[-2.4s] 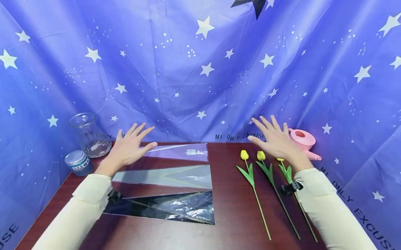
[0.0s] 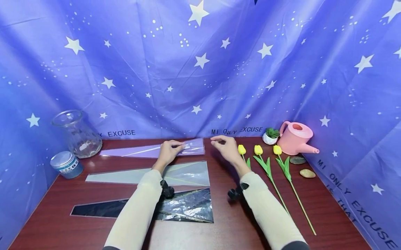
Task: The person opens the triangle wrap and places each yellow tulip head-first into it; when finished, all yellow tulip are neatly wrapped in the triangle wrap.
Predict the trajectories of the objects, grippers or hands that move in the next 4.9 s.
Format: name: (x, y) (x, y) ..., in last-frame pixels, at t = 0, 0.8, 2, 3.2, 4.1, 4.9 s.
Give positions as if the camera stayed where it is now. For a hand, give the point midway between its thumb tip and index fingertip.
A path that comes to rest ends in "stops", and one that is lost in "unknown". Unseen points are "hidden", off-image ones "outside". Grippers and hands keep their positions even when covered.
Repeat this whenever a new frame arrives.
yellow tulip: (249, 166) (249, 166) (249, 149) (220, 142) (211, 145) (211, 151)
right hand: (214, 141) (260, 188) (244, 154) (215, 142) (206, 146) (239, 139)

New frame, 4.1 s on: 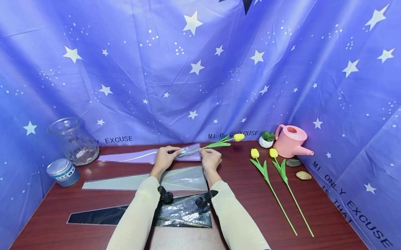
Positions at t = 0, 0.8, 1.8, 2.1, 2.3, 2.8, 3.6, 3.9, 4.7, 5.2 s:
yellow tulip: (206, 147) (206, 154) (206, 155) (205, 154) (203, 154) (194, 153) (182, 155) (183, 154) (181, 155) (174, 154)
right hand: (203, 150) (235, 143) (231, 152) (230, 152) (228, 153) (218, 152) (207, 154) (211, 152) (216, 152) (206, 152)

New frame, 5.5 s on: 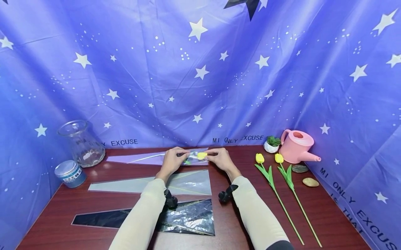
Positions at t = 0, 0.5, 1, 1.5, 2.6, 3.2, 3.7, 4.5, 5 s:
left hand: (193, 154) (192, 154) (192, 153) (188, 149) (189, 180) stops
right hand: (207, 156) (204, 156) (209, 154) (212, 164) (209, 182) (207, 180) (207, 180) (229, 176) (277, 187)

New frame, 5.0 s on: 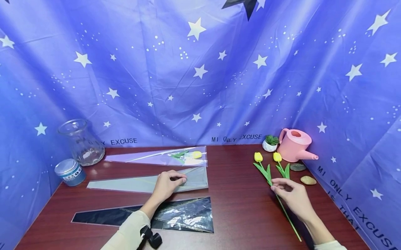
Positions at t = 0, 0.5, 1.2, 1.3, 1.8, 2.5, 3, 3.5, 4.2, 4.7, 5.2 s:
yellow tulip: (271, 185) (272, 187) (269, 185) (268, 182) (267, 165) (245, 166) (227, 167) (219, 167) (213, 174) stops
right hand: (275, 185) (278, 194) (277, 192) (276, 188) (266, 175) (242, 168) (222, 171) (214, 172) (209, 174) (243, 155) (242, 161)

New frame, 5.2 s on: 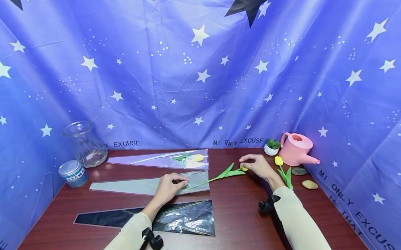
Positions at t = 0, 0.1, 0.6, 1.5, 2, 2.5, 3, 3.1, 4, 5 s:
yellow tulip: (216, 179) (215, 179) (216, 180) (213, 180) (198, 184) (193, 184) (192, 185) (192, 184) (183, 183) (171, 183)
right hand: (244, 164) (242, 167) (240, 171) (240, 177) (223, 182) (217, 184) (229, 181) (229, 181) (219, 179) (204, 180)

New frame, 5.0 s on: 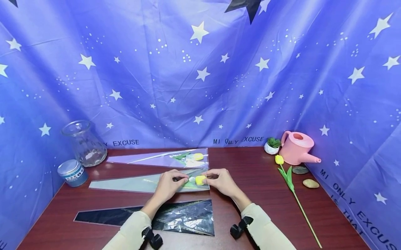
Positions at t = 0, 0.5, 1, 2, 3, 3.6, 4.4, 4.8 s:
black triangle wrap: (154, 217) (154, 217) (154, 217) (148, 225) (147, 219) stops
left hand: (191, 180) (191, 180) (190, 181) (192, 213) (191, 211) stops
right hand: (204, 180) (204, 179) (219, 189) (211, 213) (223, 196) (296, 186) (298, 198) (301, 198)

